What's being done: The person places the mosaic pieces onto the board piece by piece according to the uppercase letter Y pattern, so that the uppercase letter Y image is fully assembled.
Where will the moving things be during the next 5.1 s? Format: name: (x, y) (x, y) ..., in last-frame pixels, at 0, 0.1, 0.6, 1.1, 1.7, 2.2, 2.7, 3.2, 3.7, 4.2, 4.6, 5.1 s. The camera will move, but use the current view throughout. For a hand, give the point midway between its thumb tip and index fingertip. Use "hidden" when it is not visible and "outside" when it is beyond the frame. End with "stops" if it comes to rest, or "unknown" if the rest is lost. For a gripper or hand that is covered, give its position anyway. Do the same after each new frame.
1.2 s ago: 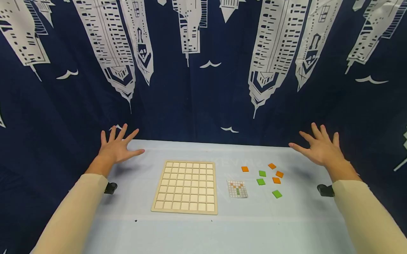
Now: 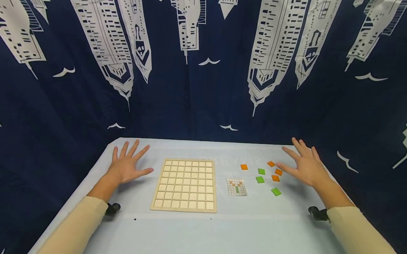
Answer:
left hand: (155, 157) (156, 159) (161, 170) (162, 177) (163, 185) stops
right hand: (285, 156) (284, 158) (279, 167) (277, 173) (275, 179) (277, 185) (280, 191) stops

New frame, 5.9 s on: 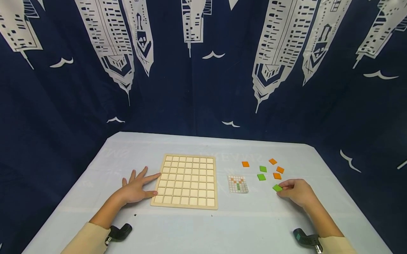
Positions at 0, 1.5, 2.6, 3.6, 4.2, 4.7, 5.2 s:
green square mosaic tile: (277, 188) (272, 186) (250, 188) (223, 191) (214, 190) (205, 190) (197, 190)
right hand: (283, 190) (276, 188) (255, 190) (229, 194) (220, 194) (211, 193) (202, 192)

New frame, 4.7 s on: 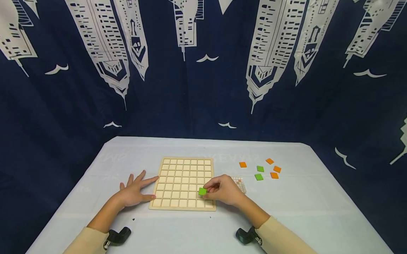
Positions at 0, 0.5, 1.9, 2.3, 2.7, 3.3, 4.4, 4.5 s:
green square mosaic tile: (202, 191) (194, 192) (184, 193) stops
right hand: (208, 194) (200, 194) (191, 196) (190, 196) (190, 196) (194, 192) (219, 184) (222, 184)

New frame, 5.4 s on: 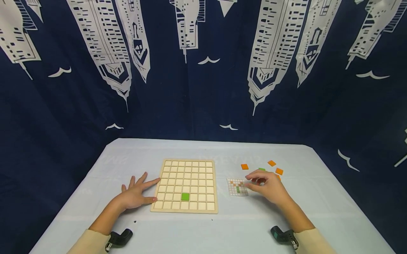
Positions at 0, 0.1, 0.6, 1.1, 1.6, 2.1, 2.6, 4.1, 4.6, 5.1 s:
right hand: (250, 182) (253, 181) (261, 179) (264, 179) (265, 180) (264, 180) (264, 180) (265, 181) (264, 182) (262, 184)

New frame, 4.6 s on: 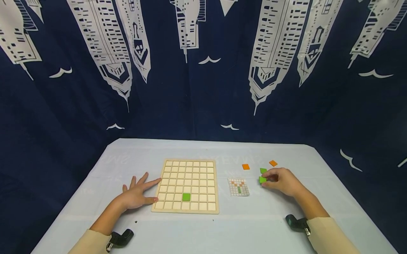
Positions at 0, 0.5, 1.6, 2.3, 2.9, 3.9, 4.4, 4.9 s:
green square mosaic tile: (263, 180) (260, 182) (246, 187) (231, 188) (221, 188) (206, 189) (201, 189) (197, 187)
right hand: (266, 182) (263, 184) (250, 189) (234, 192) (225, 192) (211, 193) (206, 192) (201, 190)

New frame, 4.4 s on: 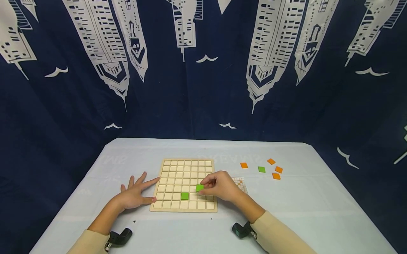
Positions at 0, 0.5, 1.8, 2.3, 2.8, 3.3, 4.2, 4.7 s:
green square mosaic tile: (200, 188) (195, 186) (187, 187) stops
right hand: (204, 191) (200, 189) (191, 189) (190, 189) (190, 190) (190, 189) (195, 186) (202, 184)

